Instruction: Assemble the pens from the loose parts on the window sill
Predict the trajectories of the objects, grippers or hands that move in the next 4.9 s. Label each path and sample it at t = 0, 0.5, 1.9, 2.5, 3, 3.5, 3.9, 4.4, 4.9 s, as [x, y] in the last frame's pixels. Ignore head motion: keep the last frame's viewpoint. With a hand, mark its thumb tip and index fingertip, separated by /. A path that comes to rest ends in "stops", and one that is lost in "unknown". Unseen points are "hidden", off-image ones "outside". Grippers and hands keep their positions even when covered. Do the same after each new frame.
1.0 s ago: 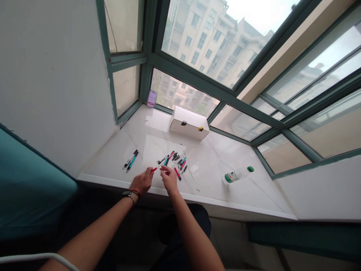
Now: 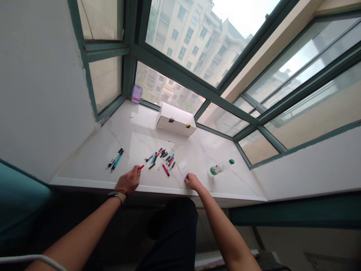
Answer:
right hand: [186, 180]/[185, 180] [159, 157]/[159, 156] [155, 157]/[155, 158] [153, 165]/[153, 165] [150, 164]/[149, 165] [148, 163]/[147, 163] [161, 165]/[161, 162] [178, 166]/[174, 164] [176, 161]/[173, 160]

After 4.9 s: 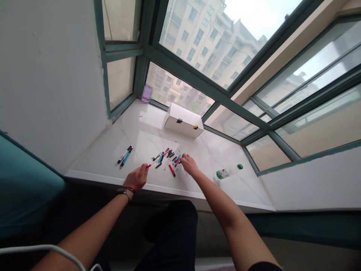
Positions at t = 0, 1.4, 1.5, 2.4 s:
right hand: [183, 162]/[180, 161] [165, 159]/[164, 155] [164, 159]/[163, 156] [154, 167]/[154, 167]

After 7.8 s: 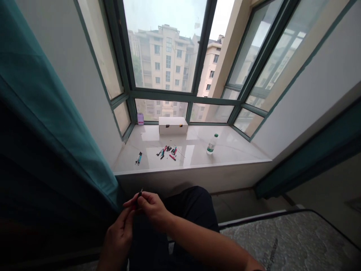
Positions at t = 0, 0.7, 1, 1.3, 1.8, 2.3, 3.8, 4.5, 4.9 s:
red pen barrel: [136, 203] [149, 167] [153, 161] [154, 159] [155, 160] [156, 157] [160, 158] [162, 160] [163, 161]
black pen grip: [139, 196] [148, 163] [152, 156] [150, 155] [150, 155] [154, 153] [163, 156] [165, 158] [166, 159]
left hand: [136, 213]/[138, 205] [153, 167]/[153, 169] [155, 158]/[156, 159] [156, 157]/[156, 158] [156, 157]/[155, 159] [158, 156]/[157, 158] [161, 159]/[161, 161] [163, 162]/[162, 163] [164, 162]/[163, 164]
right hand: [141, 198]/[132, 203] [168, 179]/[167, 180] [177, 167]/[176, 169] [178, 157]/[178, 158] [178, 158]/[178, 158] [178, 157]/[178, 158] [180, 156]/[179, 158] [174, 151]/[173, 153] [171, 153]/[170, 154]

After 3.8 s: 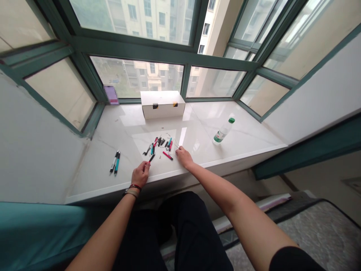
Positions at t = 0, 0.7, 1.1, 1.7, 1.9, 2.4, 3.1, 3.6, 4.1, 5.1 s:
small silver pen tip: hidden [168, 152] [162, 155] [161, 156] stops
right hand: [178, 153]/[176, 154] [169, 149]/[167, 150] [165, 153]/[164, 153] [161, 155]/[161, 156] [160, 156]/[161, 158] [158, 155]/[163, 161] [158, 156]/[161, 160] stops

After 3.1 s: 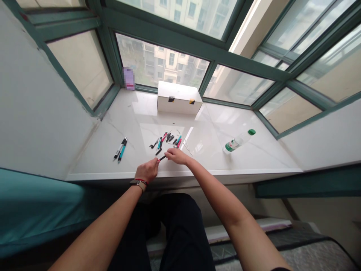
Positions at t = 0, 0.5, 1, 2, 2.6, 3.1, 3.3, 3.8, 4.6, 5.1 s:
red pen barrel: [159, 160] [159, 160] [159, 161] [159, 160] [158, 161] [151, 153] [142, 151] [143, 154] [146, 156] [148, 157]
black pen grip: [162, 157] [163, 158] [163, 158] [163, 158] [162, 158] [153, 148] [141, 144] [135, 148] [140, 148] [142, 149]
small silver pen tip: [166, 155] [166, 155] [166, 156] [166, 155] [166, 155] [149, 143] [141, 138] [131, 145] [137, 144] [139, 145]
left hand: [159, 162]/[157, 164] [159, 162]/[157, 164] [159, 162]/[157, 165] [159, 163]/[158, 164] [159, 162]/[157, 164] [153, 156]/[153, 157] [146, 152]/[148, 151] [146, 153]/[146, 153] [151, 155]/[150, 157] [150, 155]/[152, 159]
right hand: [166, 153]/[167, 158] [165, 155]/[168, 157] [166, 155]/[169, 160] [166, 155]/[168, 157] [167, 151]/[170, 154] [171, 159]/[171, 162] stops

